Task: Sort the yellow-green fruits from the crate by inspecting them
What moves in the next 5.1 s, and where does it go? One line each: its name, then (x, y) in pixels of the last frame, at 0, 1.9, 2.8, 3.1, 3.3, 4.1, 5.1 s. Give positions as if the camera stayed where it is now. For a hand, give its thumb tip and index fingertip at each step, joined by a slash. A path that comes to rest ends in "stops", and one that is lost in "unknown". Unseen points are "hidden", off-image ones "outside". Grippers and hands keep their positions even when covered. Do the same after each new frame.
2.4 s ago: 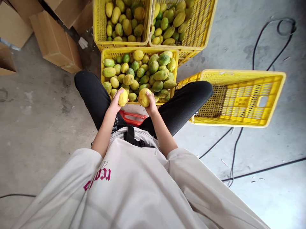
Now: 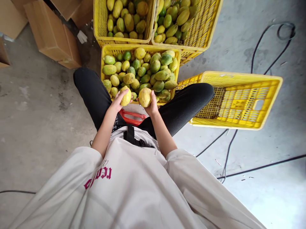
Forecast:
left hand: (127, 89)/(127, 90) (124, 87)/(127, 90) (126, 88)/(128, 89) (122, 84)/(128, 87) (122, 85)/(128, 89) (125, 87)/(129, 89) (125, 86)/(129, 91)

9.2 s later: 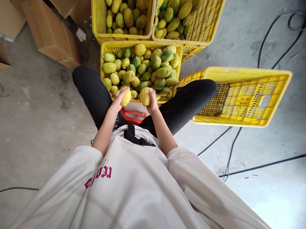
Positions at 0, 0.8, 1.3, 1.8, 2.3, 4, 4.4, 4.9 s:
yellow wrinkled fruit: (126, 97) (125, 99) (133, 90) hidden hidden hidden hidden hidden
round yellow fruit: (145, 97) (138, 74) hidden hidden hidden hidden hidden hidden
large smooth yellow fruit: (129, 76) (129, 76) (129, 76) (129, 76) (129, 76) (136, 55) (132, 48) (136, 44)
green mottled fruit: (167, 55) (167, 55) (167, 55) (167, 55) (167, 55) (159, 37) (160, 36) (162, 42)
left hand: (128, 86)/(127, 89) (120, 91)/(127, 91) (130, 80)/(136, 80) outside (95, 56)/(96, 56) (135, 52)/(137, 53) (134, 44)/(134, 45) (138, 34)/(138, 35)
right hand: (148, 86)/(147, 89) (144, 67)/(139, 66) (158, 92)/(159, 88) (174, 99)/(169, 97) (193, 77)/(190, 72) (155, 45)/(157, 38) (151, 35)/(155, 39) (159, 27)/(160, 38)

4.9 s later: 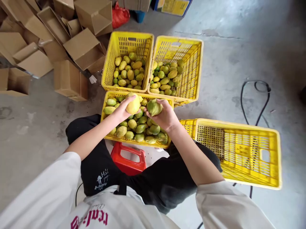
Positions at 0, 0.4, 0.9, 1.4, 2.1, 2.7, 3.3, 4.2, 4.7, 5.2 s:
large smooth yellow fruit: (133, 104) (130, 105) (122, 139) (127, 141) (124, 138) stops
green mottled fruit: (154, 107) (155, 110) (148, 137) (144, 138) (139, 137) (140, 137) stops
left hand: (136, 95)/(135, 96) (130, 90)/(131, 93) (127, 130)/(122, 129) (127, 132)/(128, 133) (121, 128)/(127, 130) (123, 130)/(127, 130) (126, 132)/(124, 131) (121, 128)/(124, 130) (126, 130)/(123, 131) (122, 128)/(125, 129)
right hand: (151, 95)/(153, 101) (151, 98)/(156, 103) (148, 130)/(146, 132) (140, 137)/(145, 132) (141, 131)/(141, 132) (142, 130)/(140, 132) (143, 128)/(142, 131) unknown

